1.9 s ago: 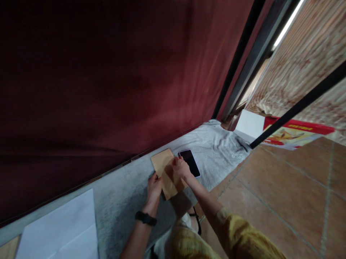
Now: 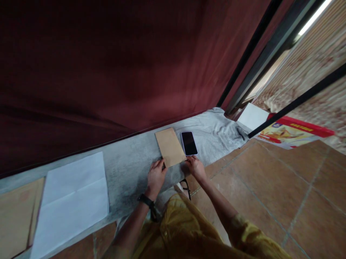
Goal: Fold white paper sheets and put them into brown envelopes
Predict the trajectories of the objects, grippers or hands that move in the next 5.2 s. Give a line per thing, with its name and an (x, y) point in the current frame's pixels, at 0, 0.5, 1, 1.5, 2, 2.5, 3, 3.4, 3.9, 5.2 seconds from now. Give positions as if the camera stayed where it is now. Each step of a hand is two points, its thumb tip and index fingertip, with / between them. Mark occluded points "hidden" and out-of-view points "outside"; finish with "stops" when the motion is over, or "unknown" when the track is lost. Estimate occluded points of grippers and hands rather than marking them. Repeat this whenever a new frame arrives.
left hand: (165, 168)/(166, 160) (166, 167)/(167, 161) (166, 168)/(167, 162) (166, 169)/(168, 168) (167, 171)/(169, 169) (157, 180)/(158, 176) (118, 208)/(113, 196) (109, 216)/(106, 205) (96, 219)/(102, 218) (77, 223)/(74, 219)
right hand: (186, 162)/(185, 159) (185, 162)/(185, 158) (185, 162)/(184, 160) (186, 162)/(185, 161) (187, 163)/(187, 162) (189, 168)/(189, 164) (162, 184)/(158, 181) (123, 192)/(120, 192) (116, 191)/(113, 193) (91, 184)/(97, 186)

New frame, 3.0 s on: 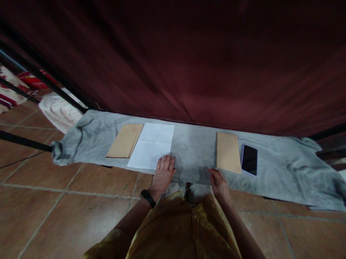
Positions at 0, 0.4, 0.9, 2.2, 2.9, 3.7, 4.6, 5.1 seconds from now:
creased white paper sheet: (153, 145) (153, 145) (153, 145) (154, 144) (187, 153) (191, 155) stops
left hand: (174, 169)/(174, 159) (168, 170)/(167, 161) (162, 166)/(163, 168) (156, 161)/(154, 157) (173, 142)/(168, 137) (171, 159)/(178, 158) (171, 157)/(182, 154) (200, 159)/(203, 151)
right hand: (212, 176)/(208, 171) (180, 161)/(178, 160) (176, 157)/(173, 157) (167, 143)/(168, 146) (203, 148)/(203, 148) (204, 173)/(202, 162) (209, 181)/(203, 170) (204, 181)/(202, 169)

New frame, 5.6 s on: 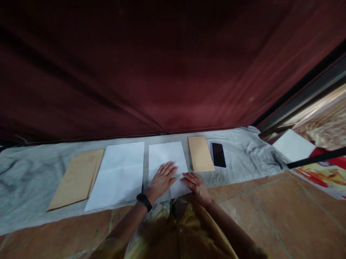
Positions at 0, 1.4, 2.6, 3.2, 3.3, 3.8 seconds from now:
left hand: (175, 179)/(177, 169) (136, 194)/(135, 180) (161, 207)/(166, 188) (145, 202)/(159, 189) (144, 201)/(159, 188) (144, 197)/(161, 189)

